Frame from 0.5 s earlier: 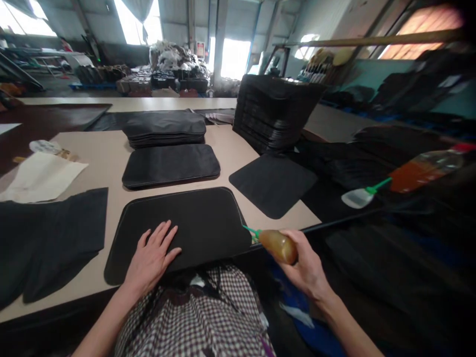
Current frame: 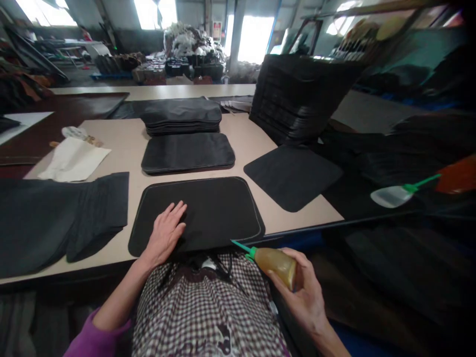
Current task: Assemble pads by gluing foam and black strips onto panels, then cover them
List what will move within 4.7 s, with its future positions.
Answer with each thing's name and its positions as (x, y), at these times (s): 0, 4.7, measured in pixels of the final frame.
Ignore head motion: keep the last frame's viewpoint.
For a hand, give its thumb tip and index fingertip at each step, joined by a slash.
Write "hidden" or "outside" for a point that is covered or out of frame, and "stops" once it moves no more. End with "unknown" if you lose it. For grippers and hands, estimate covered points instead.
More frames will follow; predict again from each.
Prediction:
left hand: (184, 224)/(186, 207) (111, 315)/(123, 284)
right hand: (272, 270)/(284, 253) (112, 239)/(113, 228)

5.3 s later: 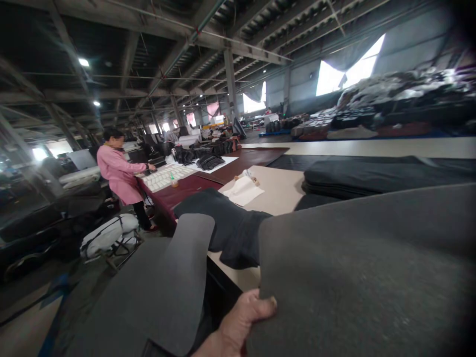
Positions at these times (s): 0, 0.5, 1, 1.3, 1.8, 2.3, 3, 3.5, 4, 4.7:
gray foam sheet: (368, 278) outside outside outside outside outside outside outside (403, 346) (408, 349)
left hand: (271, 299)/(286, 294) (278, 281)/(272, 269) (285, 281)/(272, 257) (280, 264)/(264, 244) (284, 254)/(277, 242) (297, 278)/(291, 256) (291, 281)/(289, 260) (291, 284)/(293, 265) (295, 278)/(295, 261) (292, 273)/(291, 254)

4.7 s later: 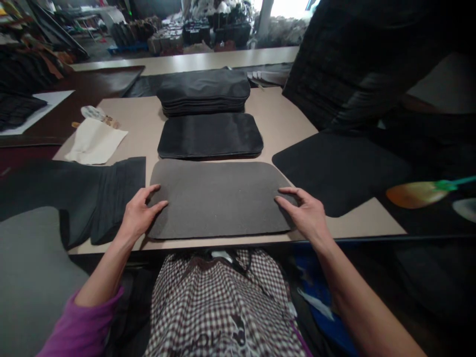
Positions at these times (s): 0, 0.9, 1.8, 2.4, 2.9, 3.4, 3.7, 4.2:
left hand: (166, 201)/(161, 187) (168, 205)/(166, 189) (191, 210)/(188, 189) (192, 210)/(193, 189) (206, 214)/(213, 195) (275, 213)/(282, 209) (235, 200)/(244, 188) (209, 209)/(217, 191)
right hand: (278, 197)/(281, 192) (274, 205)/(275, 193) (276, 212)/(264, 203) (377, 201)/(394, 196) (390, 211)/(415, 210) (302, 203)/(289, 197) (298, 204)/(284, 198) (255, 228)/(238, 209)

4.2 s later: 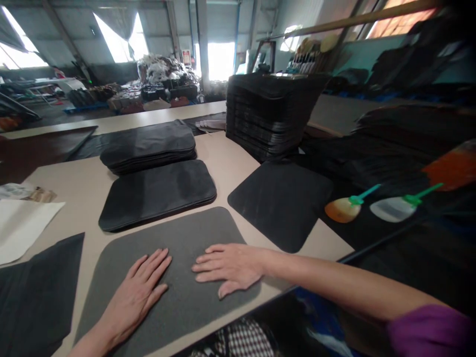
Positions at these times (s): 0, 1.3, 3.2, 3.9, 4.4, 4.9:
amber glue bottle with green nozzle: (344, 209) (344, 209) hidden outside (92, 303) (107, 263)
left hand: (167, 285)/(173, 259) (159, 265)/(165, 240) (163, 328)/(157, 286) (160, 326)/(156, 290) (153, 335)/(149, 291) (157, 333)/(150, 288)
right hand: (220, 301)/(196, 280) (198, 234)/(200, 214) unknown

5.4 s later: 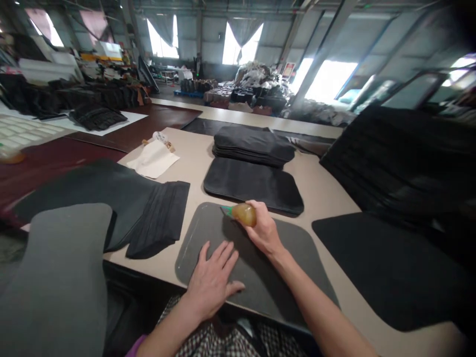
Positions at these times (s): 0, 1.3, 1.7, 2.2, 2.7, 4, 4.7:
amber glue bottle with green nozzle: (243, 214) (390, 276) (415, 323) outside (334, 343) (311, 317) outside
gray foam sheet: (251, 260) (251, 260) (251, 260) (251, 260) (265, 265) (261, 262) (261, 262)
left hand: (244, 286)/(240, 253) (236, 281)/(238, 254) (237, 281)/(238, 253) (237, 282)/(238, 253) (216, 246)/(221, 229) (202, 256)/(205, 245) (197, 252)/(201, 242)
right hand: (243, 219)/(246, 204) (377, 273)/(398, 262) (399, 320)/(423, 308) outside (337, 348)/(330, 310) (308, 327)/(300, 289) outside/(451, 348)

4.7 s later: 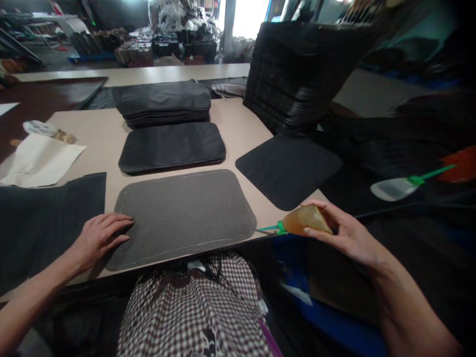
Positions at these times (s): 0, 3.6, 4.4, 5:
amber glue bottle with green nozzle: (305, 221) hidden (343, 180) (343, 180)
black fabric strip: hidden (71, 216) (201, 230) (209, 209)
left hand: (127, 236)/(133, 224) (81, 209)/(88, 207) (189, 214)/(192, 207) (202, 171)/(201, 173)
right hand: (305, 230)/(302, 206) (199, 237)/(201, 227) (192, 231)/(186, 242) (216, 219)/(216, 210)

